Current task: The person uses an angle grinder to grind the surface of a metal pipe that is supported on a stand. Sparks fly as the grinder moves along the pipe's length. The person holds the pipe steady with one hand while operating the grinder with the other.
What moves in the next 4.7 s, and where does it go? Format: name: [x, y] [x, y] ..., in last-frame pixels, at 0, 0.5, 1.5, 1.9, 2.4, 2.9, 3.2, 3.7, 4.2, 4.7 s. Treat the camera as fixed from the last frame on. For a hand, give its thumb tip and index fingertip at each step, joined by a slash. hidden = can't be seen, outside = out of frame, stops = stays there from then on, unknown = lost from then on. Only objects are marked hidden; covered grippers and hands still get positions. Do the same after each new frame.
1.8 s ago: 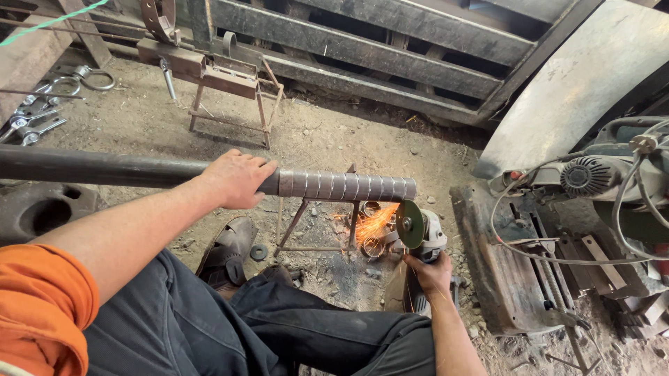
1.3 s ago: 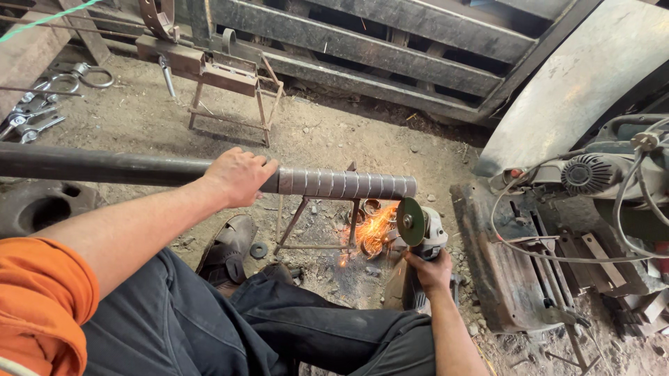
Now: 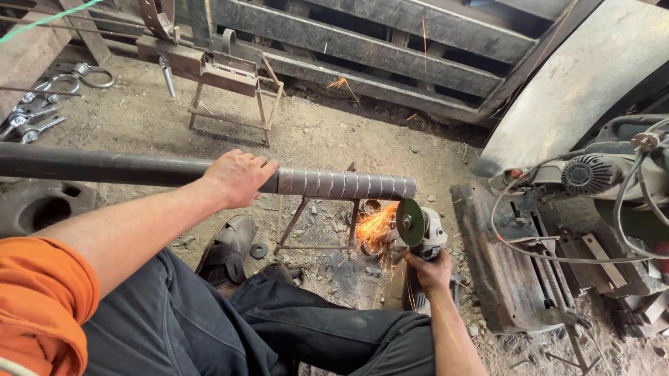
left hand: [260, 199]/[274, 160] [260, 196]/[273, 160] [260, 199]/[274, 159] [258, 198]/[267, 161] [257, 196]/[264, 165] [257, 197]/[267, 162] [255, 198]/[258, 170] stops

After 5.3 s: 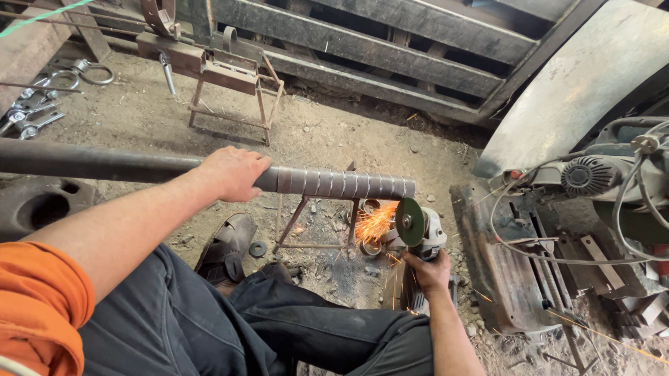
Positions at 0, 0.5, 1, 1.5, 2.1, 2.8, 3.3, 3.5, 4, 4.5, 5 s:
left hand: [257, 195]/[259, 168] [259, 197]/[258, 170] [258, 196]/[257, 169] [257, 197]/[263, 167] [259, 197]/[264, 166] [259, 196]/[268, 163] stops

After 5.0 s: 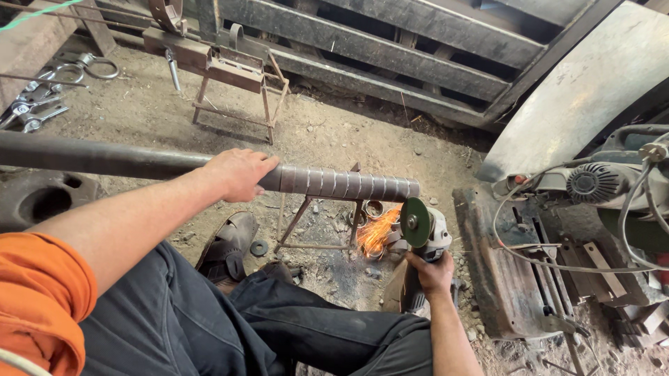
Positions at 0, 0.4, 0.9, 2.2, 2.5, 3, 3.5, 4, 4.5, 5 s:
left hand: [262, 194]/[274, 159] [263, 195]/[276, 160] [262, 196]/[276, 160] [264, 195]/[279, 158] [262, 195]/[278, 160] [263, 192]/[281, 159] [257, 195]/[259, 169] [257, 195]/[263, 166] stops

